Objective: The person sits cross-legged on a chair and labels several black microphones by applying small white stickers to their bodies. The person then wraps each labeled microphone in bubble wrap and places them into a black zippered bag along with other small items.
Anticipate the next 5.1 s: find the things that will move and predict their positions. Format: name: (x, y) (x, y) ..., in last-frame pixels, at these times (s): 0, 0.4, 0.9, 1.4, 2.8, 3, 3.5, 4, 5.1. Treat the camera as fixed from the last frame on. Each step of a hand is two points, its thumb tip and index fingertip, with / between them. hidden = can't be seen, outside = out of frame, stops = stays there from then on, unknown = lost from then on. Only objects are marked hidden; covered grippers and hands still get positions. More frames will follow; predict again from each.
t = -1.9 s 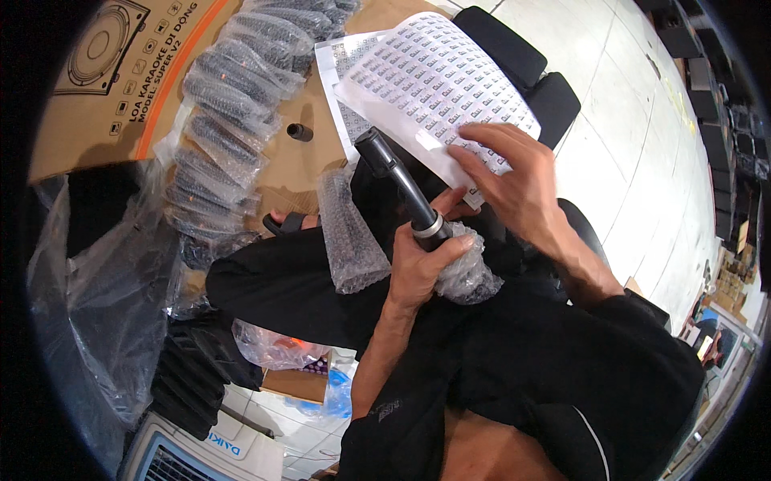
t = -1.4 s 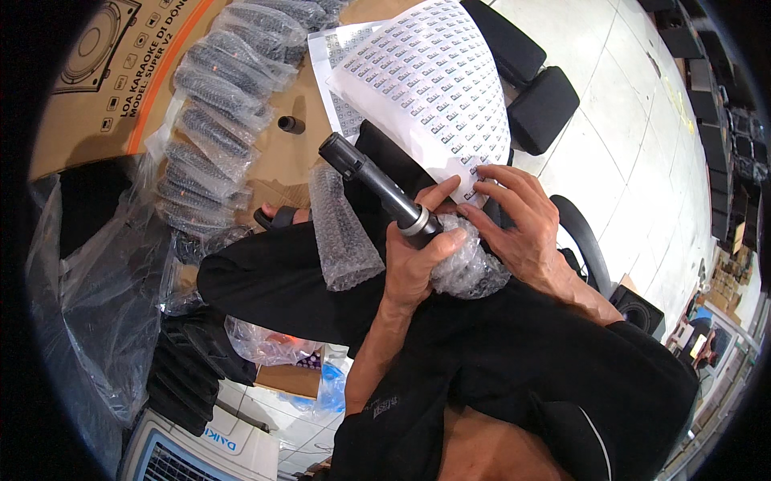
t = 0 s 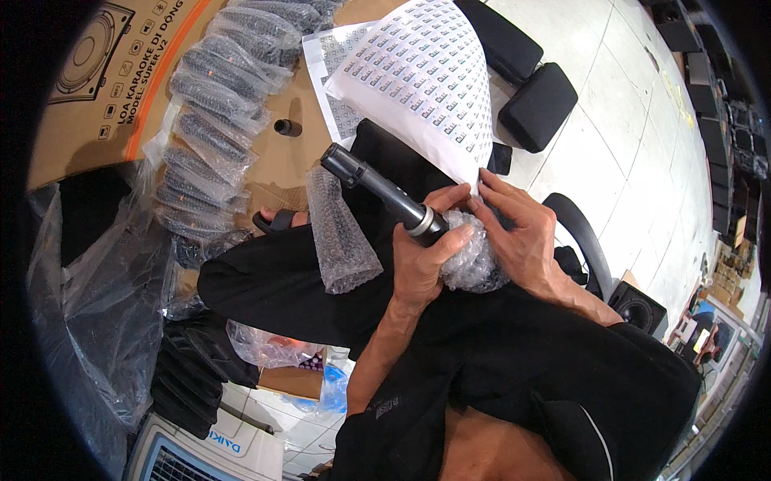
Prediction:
black microphone with bubble-wrapped head: (417, 219) (414, 213) (414, 215) (413, 220) (417, 224) (415, 224) (413, 225) (407, 230) (352, 277)
white sheet of logo stickers: (422, 87) (425, 80) (428, 84) (426, 84) (426, 85) (427, 85) (428, 85) (432, 93) (423, 138)
small rectangular white sticker: hidden hidden hidden hidden hidden hidden hidden (469, 191) (417, 239)
left hand: (466, 235)/(464, 192) (465, 233)/(464, 187) (465, 232)/(464, 189) (466, 236)/(464, 192) (467, 240)/(464, 195) (466, 239)/(462, 194) (463, 237)/(457, 194) (451, 241)/(443, 202) (395, 283)/(395, 264)
right hand: (475, 208)/(484, 186) (478, 202)/(477, 187) (486, 200)/(480, 188) (486, 203)/(483, 191) (485, 203)/(481, 194) (484, 202)/(481, 194) (485, 200)/(483, 195) (486, 201)/(482, 201) (430, 245)/(429, 230)

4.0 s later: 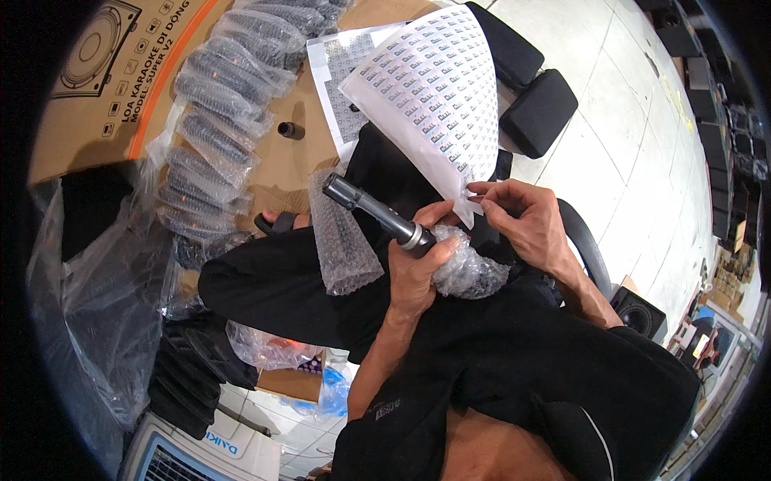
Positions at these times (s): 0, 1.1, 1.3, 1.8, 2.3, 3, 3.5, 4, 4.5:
black microphone with bubble-wrapped head: (408, 233) (354, 279) (356, 279) (357, 279) (409, 265) (409, 265) (409, 266) (410, 268) (402, 271)
white sheet of logo stickers: (434, 99) (426, 141) (426, 141) (423, 135) stops
small rectangular white sticker: (470, 195) (418, 241) (413, 238) (421, 246) (403, 252) (404, 254) (403, 256) stops
left hand: (452, 244)/(444, 206) (396, 285)/(397, 266) (397, 284)/(399, 266) (399, 286)/(401, 268) (443, 282)/(440, 275) (444, 281)/(445, 276) (443, 282)/(446, 275) (444, 286)/(447, 279) (438, 292)/(445, 283)
right hand: (486, 205)/(483, 205) (431, 248)/(430, 233) (428, 256)/(425, 238) (429, 240)/(431, 235) (410, 250)/(414, 251) (408, 250)/(402, 234) (408, 251)/(410, 250) (408, 257)/(411, 240) (397, 250)/(391, 224)

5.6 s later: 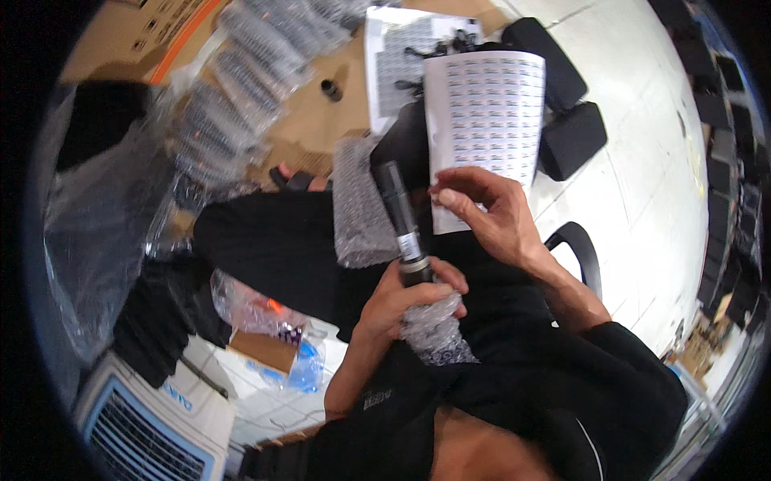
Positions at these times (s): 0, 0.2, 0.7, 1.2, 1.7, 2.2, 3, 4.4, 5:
black microphone with bubble-wrapped head: (413, 261) (404, 254) (397, 250) (397, 248) (393, 249) (385, 252) stops
white sheet of logo stickers: (484, 130) (488, 138) (489, 133) (566, 117) (556, 83) stops
small rectangular white sticker: (408, 247) (398, 241) (389, 236) (391, 235) (387, 237) (382, 240) stops
left hand: (444, 290)/(454, 282) (437, 282)/(446, 275) (424, 273)/(436, 266) (428, 273)/(438, 264) (430, 271)/(436, 264) (420, 272)/(427, 265) (423, 268)/(429, 261) (417, 266)/(426, 257) (417, 266)/(425, 257)
right hand: (449, 197)/(443, 181) (510, 150)/(533, 126) (560, 129)/(553, 134) (594, 146)/(599, 153) (409, 32)/(403, 30) (396, 60)/(384, 55) stops

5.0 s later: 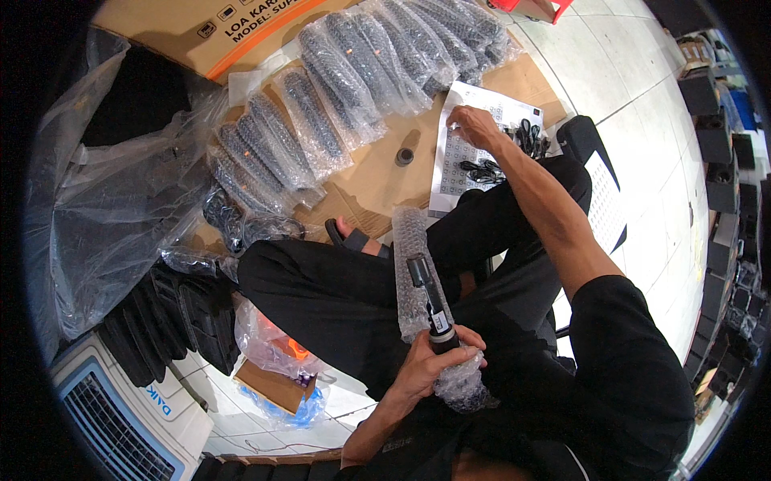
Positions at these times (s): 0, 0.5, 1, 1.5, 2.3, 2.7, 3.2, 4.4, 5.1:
black microphone with bubble-wrapped head: (442, 332) (442, 332) (440, 331) (441, 331) (439, 330) (439, 330) (440, 331) (444, 390) (442, 386)
small rectangular white sticker: (441, 321) (441, 321) (439, 319) (440, 319) (437, 319) (438, 319) (441, 316) (457, 380) (456, 378)
small square Q sticker: hidden hidden hidden hidden hidden hidden (433, 126) (500, 345) (493, 354)
left hand: (473, 352)/(478, 344) (472, 351)/(477, 343) (472, 352)/(474, 343) (472, 350)/(476, 343) (470, 351)/(473, 343) (471, 349)/(474, 342) (473, 352)/(474, 343) (450, 420)/(445, 419) (444, 415)/(439, 408)
right hand: (456, 131)/(449, 125) (459, 132)/(449, 127) (455, 132)/(449, 126) (455, 132)/(446, 123) (456, 128)/(454, 127) (458, 124)/(454, 123) (441, 130)/(440, 126) (509, 337)/(494, 333) (494, 357)/(500, 350)

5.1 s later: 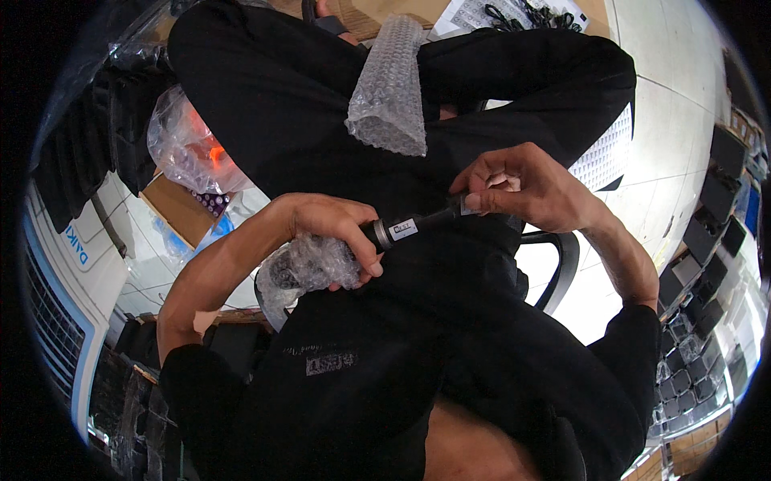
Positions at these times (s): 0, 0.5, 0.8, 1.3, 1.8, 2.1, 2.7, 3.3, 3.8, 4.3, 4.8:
right hand: (471, 206)/(477, 206) (470, 206)/(467, 197) (468, 208)/(471, 204) (467, 206)/(468, 200) (465, 206)/(465, 198) (467, 201)/(466, 199) (467, 201)/(468, 200) (481, 176)/(470, 164) (474, 210)/(461, 190) (473, 180)/(462, 196) (475, 179)/(461, 188)

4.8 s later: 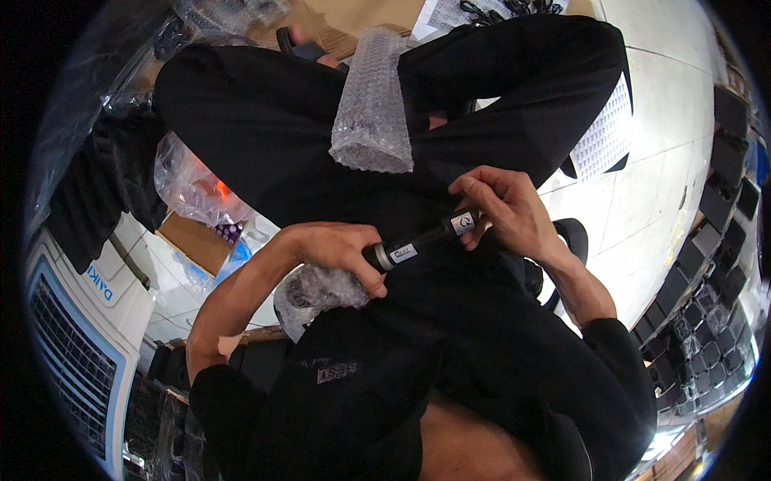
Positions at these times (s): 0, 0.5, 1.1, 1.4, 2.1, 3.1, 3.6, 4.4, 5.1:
black microphone with bubble-wrapped head: (382, 257) (383, 253) (374, 252) (369, 254) (313, 198) (352, 166) (395, 187) (408, 213) (413, 213)
small rectangular white sticker: (404, 253) (404, 247) (392, 245) (385, 247) (297, 176) (356, 139) (408, 166) hidden hidden
small square Q sticker: (463, 222) (457, 220) (450, 212) (440, 213) (278, 71) (345, 50) hidden hidden hidden
black cylindrical battery cover: hidden hidden hidden outside outside outside (413, 67) (438, 170) (447, 181)
left hand: (381, 295)/(375, 290) (381, 290)/(376, 281) (368, 292)/(367, 287) (368, 293)/(369, 284) (314, 243)/(341, 247) (396, 184)/(390, 188) (430, 219)/(420, 220) (433, 239)/(410, 232) (436, 244)/(416, 232)
right hand: (464, 186)/(455, 194) (446, 199)/(453, 209) (453, 239)/(439, 197) (451, 231)/(431, 189) (583, 98)/(579, 93) outside (429, 37)/outside (458, 148)/(455, 99) (470, 139)/(473, 92)

